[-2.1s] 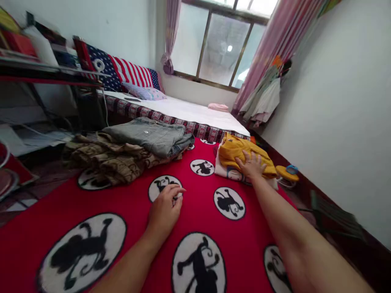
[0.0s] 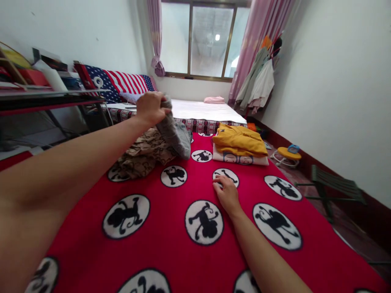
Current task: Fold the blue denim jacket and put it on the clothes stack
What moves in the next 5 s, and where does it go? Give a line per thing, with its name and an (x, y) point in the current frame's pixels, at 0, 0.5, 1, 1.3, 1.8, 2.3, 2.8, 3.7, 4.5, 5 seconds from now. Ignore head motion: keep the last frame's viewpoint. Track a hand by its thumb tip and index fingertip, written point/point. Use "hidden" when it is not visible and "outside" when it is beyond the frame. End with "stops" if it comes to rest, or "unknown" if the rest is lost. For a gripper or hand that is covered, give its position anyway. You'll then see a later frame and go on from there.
blue denim jacket: (171, 133) (229, 208) (229, 216) (224, 228) (218, 203) (220, 195) (221, 195) (224, 215) (192, 199) (191, 204)
brown patterned garment: (144, 152) (144, 152) (144, 152) (144, 152) (135, 149) (141, 140) (150, 135) (123, 142) stops
left hand: (170, 107)/(161, 104) (203, 234)/(212, 227) (183, 197)/(182, 194) (163, 179)/(169, 175) (151, 167)/(144, 147) (161, 142)/(165, 136) (171, 143)/(170, 133) (126, 160)/(131, 142) (154, 232)/(161, 184) (142, 217)/(159, 190)

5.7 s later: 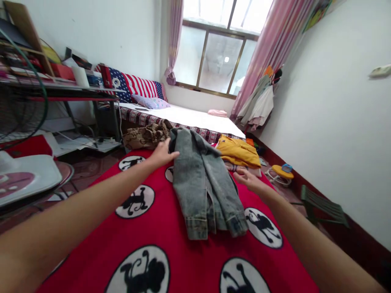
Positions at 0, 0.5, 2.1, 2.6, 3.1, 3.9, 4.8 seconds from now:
blue denim jacket: (205, 179) (201, 178) (211, 221) (197, 222) (190, 226) (189, 207) (188, 208)
brown patterned garment: (148, 136) (148, 136) (148, 136) (148, 136) (148, 136) (170, 136) (172, 133)
left hand: (178, 154)/(171, 139) (185, 182)/(175, 165) (172, 201)/(171, 195) unknown
right hand: (232, 171)/(232, 171) (216, 196)/(223, 179) (279, 197)/(278, 210) (280, 207)/(282, 211) (277, 185)/(283, 181) (216, 183)/(218, 175) (216, 183)/(218, 176)

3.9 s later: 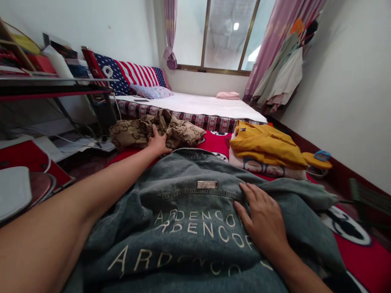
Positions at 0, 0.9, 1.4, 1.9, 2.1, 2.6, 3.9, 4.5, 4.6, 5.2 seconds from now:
blue denim jacket: (199, 240) (197, 243) (194, 257) (199, 260) (201, 255) (204, 224) (190, 254) (186, 244) (185, 248) (196, 287)
brown patterned garment: (158, 132) (165, 125) (144, 125) stops
left hand: (174, 152)/(167, 133) (175, 148)/(169, 137) (173, 174)/(163, 165) (170, 173)/(165, 170) (168, 170)/(168, 170) (154, 91)/(157, 92) outside/(93, 245) outside outside outside
right hand: (239, 200)/(241, 185) (239, 199)/(240, 186) (255, 208)/(239, 193) (324, 199)/(314, 198) (254, 190)/(262, 168) (261, 136)/(265, 137) outside outside outside outside

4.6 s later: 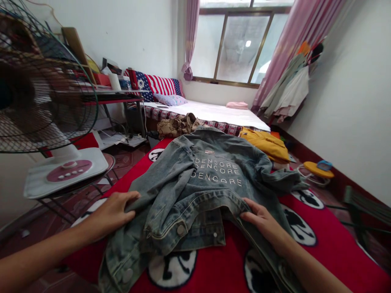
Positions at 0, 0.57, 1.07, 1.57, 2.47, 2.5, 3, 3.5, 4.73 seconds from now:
blue denim jacket: (208, 183) (214, 193) (216, 195) (206, 201) (210, 198) (209, 197) (200, 197) stops
left hand: (132, 207)/(140, 201) (164, 199)/(173, 191) (157, 185)/(157, 181) unknown
right hand: (240, 213)/(230, 204) (267, 230)/(261, 218) (282, 231)/(274, 213) (301, 259)/(287, 242) (237, 154)/(240, 153) (232, 150)/(234, 148) (216, 161)/(218, 156) (216, 160)/(218, 156) (205, 172)/(200, 170)

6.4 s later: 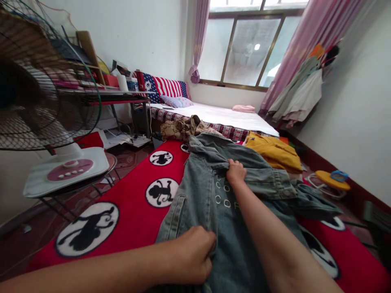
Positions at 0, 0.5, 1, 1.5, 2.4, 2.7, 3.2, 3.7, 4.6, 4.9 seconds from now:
blue denim jacket: (223, 208) (227, 208) (230, 210) (232, 207) (225, 190) (227, 193) (229, 195) (225, 195) (228, 218) (228, 215)
left hand: (206, 261)/(208, 260) (208, 174)/(206, 165) (209, 180)/(203, 168) (213, 183)/(212, 177) (213, 183)/(214, 187) (214, 183)/(216, 187) (210, 182)/(211, 175) (208, 182)/(210, 183) (208, 200)/(215, 192) (194, 244)/(221, 233)
right hand: (232, 166)/(228, 162) (231, 172)/(233, 164) (257, 180)/(256, 174) (263, 174)/(257, 172) (197, 135)/(196, 137) (202, 145)/(204, 147) (220, 152)/(221, 153) (206, 151)/(201, 149) (219, 181)/(216, 170) (222, 180)/(217, 171)

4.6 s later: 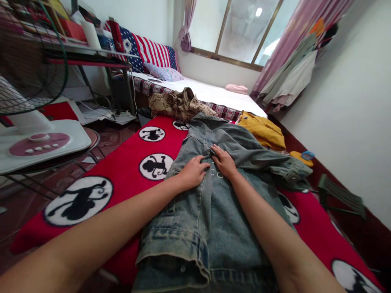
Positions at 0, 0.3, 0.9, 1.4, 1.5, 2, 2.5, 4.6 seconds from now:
blue denim jacket: (220, 187) (219, 185) (228, 184) (229, 186) (228, 184) (225, 182) (226, 184) (231, 179)
left hand: (203, 173)/(209, 166) (191, 208)/(216, 198) (231, 205)/(233, 207) (230, 226)/(226, 188) (230, 228)/(225, 189) (213, 143)/(210, 131) (214, 150)/(210, 140) (194, 126)/(194, 124)
right hand: (213, 157)/(209, 147) (215, 156)/(211, 147) (224, 152)/(218, 142) (232, 157)/(222, 150) (225, 153)/(220, 147) (223, 135)/(226, 131) (227, 140)/(228, 139) (192, 232)/(191, 219)

